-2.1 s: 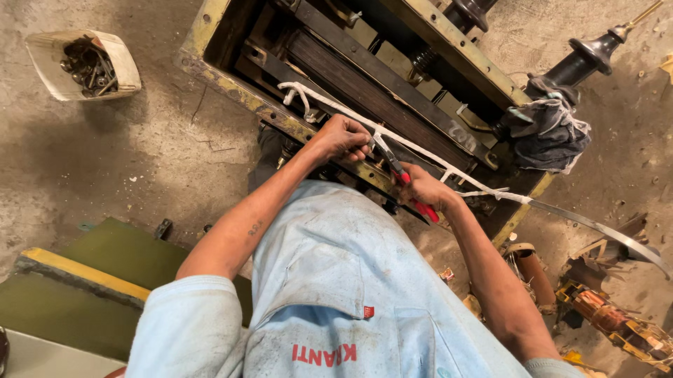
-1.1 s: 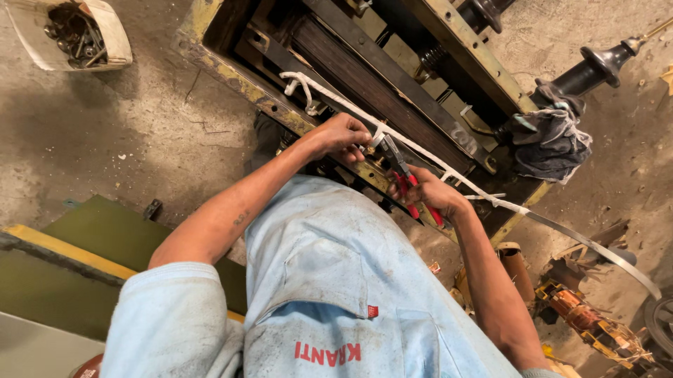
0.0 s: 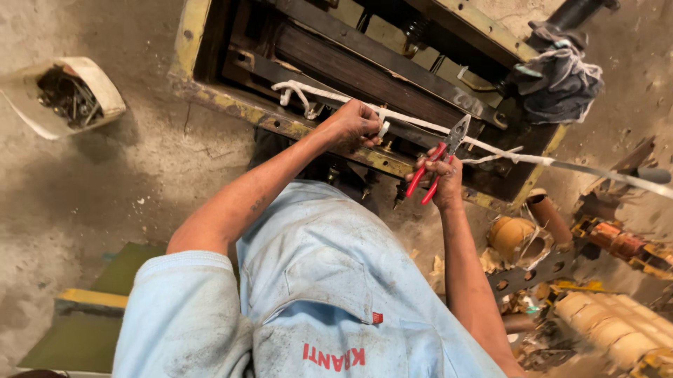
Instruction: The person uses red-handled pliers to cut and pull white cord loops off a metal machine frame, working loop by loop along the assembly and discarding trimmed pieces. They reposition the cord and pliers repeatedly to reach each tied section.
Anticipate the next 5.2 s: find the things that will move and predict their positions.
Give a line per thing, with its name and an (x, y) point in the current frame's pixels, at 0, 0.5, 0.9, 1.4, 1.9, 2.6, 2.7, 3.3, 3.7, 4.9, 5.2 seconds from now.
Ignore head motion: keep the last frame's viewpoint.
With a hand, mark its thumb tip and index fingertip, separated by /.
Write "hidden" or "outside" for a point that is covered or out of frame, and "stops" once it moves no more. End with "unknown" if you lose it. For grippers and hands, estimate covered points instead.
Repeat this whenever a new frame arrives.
red-handled pliers: (442, 155) (443, 147) (440, 146) (436, 144) (442, 150) (447, 156) (447, 156) (445, 156) (441, 154) (422, 144) (403, 140)
short white-wrapped cord lead: (383, 129) (382, 126) (374, 123) (376, 124) (377, 132) (383, 139) (383, 139) hidden hidden (355, 124) (329, 119)
left hand: (380, 127)/(377, 134) (379, 126)/(377, 126) (361, 118)/(355, 117) (369, 129)/(371, 121) (375, 128)/(378, 130) (371, 135)/(373, 132) (370, 132)/(378, 124) (386, 140)/(392, 131) (384, 146)/(386, 143) (346, 110)/(346, 113) (325, 116)/(328, 123)
right hand: (429, 164)/(430, 152) (431, 156)/(432, 144) (428, 156)/(428, 143) (423, 154)/(424, 144) (428, 160)/(428, 149) (434, 165)/(434, 156) (435, 166)/(434, 157) (432, 166)/(433, 156) (427, 164)/(429, 153) (408, 159)/(409, 144) (389, 153)/(389, 139)

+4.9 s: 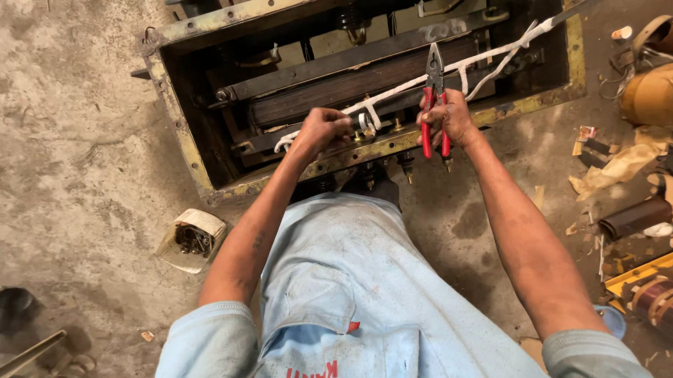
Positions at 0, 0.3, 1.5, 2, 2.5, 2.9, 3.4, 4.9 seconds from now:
red-handled pliers: (435, 94) (413, 105) (389, 128) (412, 147) (400, 128) (410, 125) (410, 126) (414, 169)
short white-wrapped cord lead: (364, 123) (340, 134) (317, 159) (335, 138) (355, 129) (364, 125) (368, 122) (381, 135)
left hand: (348, 118)/(351, 120) (335, 135)/(342, 138) (319, 159)/(323, 159) (329, 138)/(332, 134) (354, 141)/(346, 115) (365, 140)/(367, 114) (370, 138)/(376, 112) (374, 154)/(387, 128)
right hand: (430, 118)/(424, 104) (408, 126)/(401, 113) (384, 148)/(380, 136) (401, 169)/(396, 157) (416, 139)/(406, 123) (432, 137)/(420, 122) (420, 133)/(416, 121) (436, 196)/(408, 183)

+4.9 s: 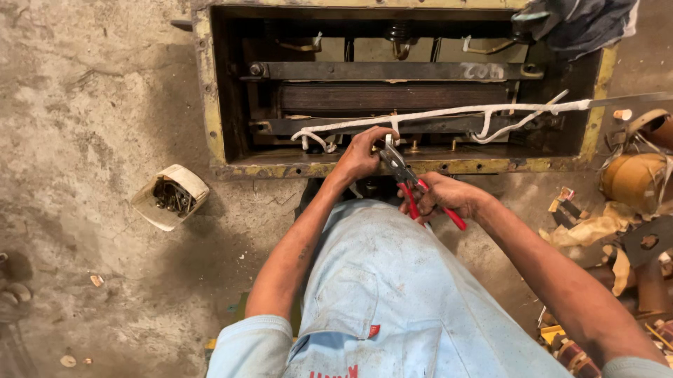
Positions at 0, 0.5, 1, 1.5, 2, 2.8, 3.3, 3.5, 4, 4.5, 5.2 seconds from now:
red-handled pliers: (410, 181) (399, 191) (390, 188) (400, 179) (411, 176) (376, 180) (351, 192) (347, 188) (339, 191) (336, 196) (351, 198)
short white-wrapped cord lead: (388, 141) (394, 148) (405, 149) (416, 142) (420, 137) (381, 142) (356, 156) (353, 156) (354, 156) (351, 156) (356, 159)
left hand: (375, 156)/(395, 136) (374, 163)/(400, 141) (389, 158)/(410, 143) (399, 153)/(422, 135) (415, 143)/(428, 133) (376, 136)/(382, 124) (349, 150)/(354, 145) (346, 148)/(349, 145) (331, 169)/(334, 170) (329, 173)/(332, 178) (341, 172)/(371, 185)
right hand: (423, 211)/(400, 193) (404, 224)/(383, 197) (382, 210)/(375, 183) (391, 202)/(385, 174) (405, 185)/(399, 174) (381, 196)/(358, 186) (352, 209)/(334, 197) (340, 201)/(325, 190) (341, 195)/(312, 193) (330, 208)/(314, 201) (353, 204)/(341, 202)

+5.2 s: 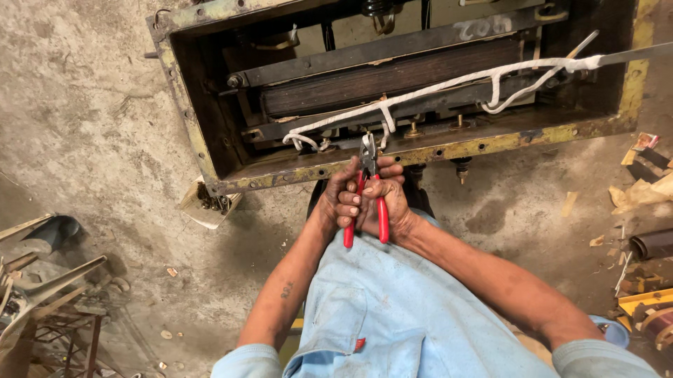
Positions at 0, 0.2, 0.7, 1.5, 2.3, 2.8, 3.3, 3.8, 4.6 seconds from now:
red-handled pliers: (368, 183) (375, 182) (393, 178) (476, 161) (424, 175) (385, 151) (406, 149) (421, 138) (442, 126)
short white-wrapped cord lead: (368, 141) (377, 138) (390, 134) (456, 116) (436, 130) (409, 109) (409, 101) (397, 106) (406, 97)
left hand: (355, 156)/(390, 164) (376, 161)/(393, 163) (400, 154)/(404, 160) (487, 146)/(504, 142) (449, 154)/(449, 166) (399, 135)/(391, 132) (426, 118)/(427, 128) (420, 98)/(433, 106) (435, 79)/(448, 83)
right hand: (367, 190)/(356, 189) (378, 190)/(363, 188) (396, 212)/(403, 188) (470, 214)/(502, 147) (394, 213)/(441, 169) (349, 183)/(384, 146) (391, 184)/(415, 142) (429, 168)/(429, 123) (463, 152)/(449, 97)

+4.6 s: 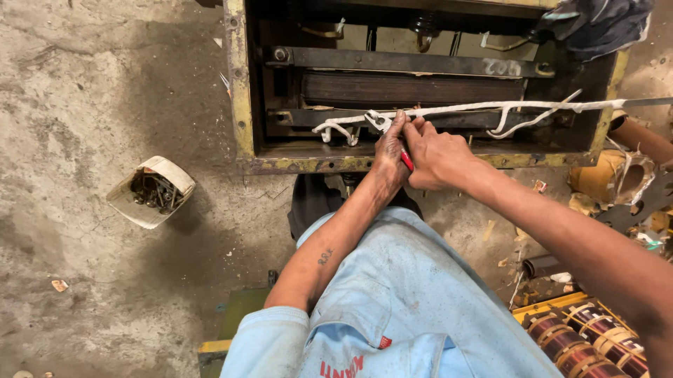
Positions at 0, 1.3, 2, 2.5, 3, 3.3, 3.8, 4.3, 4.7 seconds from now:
red-handled pliers: (402, 151) (478, 142) (330, 144) (347, 160) (338, 157) (336, 158) (346, 193) (362, 208) (378, 205)
short white-wrapped cord lead: (374, 120) (348, 141) (309, 153) (325, 170) (313, 171) (305, 167) (311, 206) (330, 224) (346, 213)
left hand: (400, 109)/(409, 116) (312, 121)/(305, 109) (307, 151)/(294, 148) (323, 170)/(309, 169) (299, 169)/(288, 171) (281, 164)/(277, 164) (286, 205)/(282, 206) (311, 221)/(308, 227) (321, 205)/(318, 206)
right hand: (420, 176)/(413, 127) (520, 140)/(478, 158) (325, 166)/(320, 157) (341, 181)/(338, 175) (330, 179)/(333, 175) (325, 179)/(336, 180) (337, 213)/(349, 210) (356, 231)/(370, 226) (372, 231)/(383, 225)

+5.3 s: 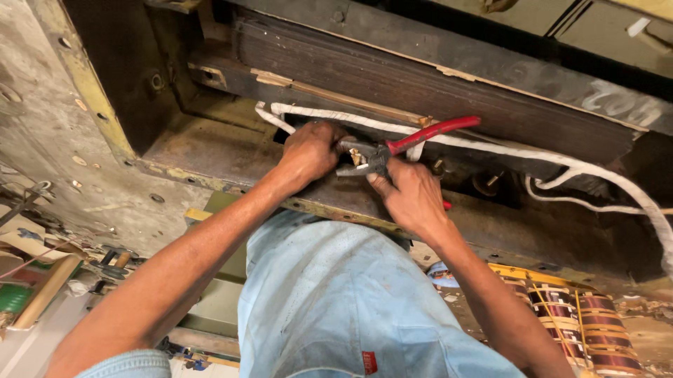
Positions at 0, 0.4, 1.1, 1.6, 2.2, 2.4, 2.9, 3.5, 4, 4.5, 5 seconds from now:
red-handled pliers: (394, 155) (411, 174) (536, 153) (500, 137) (568, 153) (581, 161) (580, 162) (563, 161) (548, 139) (556, 126) (549, 115)
short white-wrapped cord lead: (359, 158) (376, 160) (423, 153) (420, 161) (411, 186) (411, 186) (411, 186) (452, 176) (449, 180) (444, 176) (450, 178)
left hand: (344, 142)/(344, 135) (373, 144)/(365, 152) (390, 121)/(400, 110) (501, 101)/(465, 107) (629, 84)/(627, 99) (629, 86)/(605, 143) (615, 120)/(549, 156) (455, 137)/(477, 131) (504, 150)/(505, 145) (509, 134)/(522, 130) (492, 138)/(506, 137)
right hand: (373, 179)/(393, 182) (386, 199)/(392, 192) (510, 168)/(514, 158) (498, 172)/(496, 169) (646, 280)/outside (600, 221)/outside (593, 173)/outside (579, 163)/(659, 79) (555, 154)/(602, 83) (619, 79)/(655, 55) (614, 52)/(594, 29)

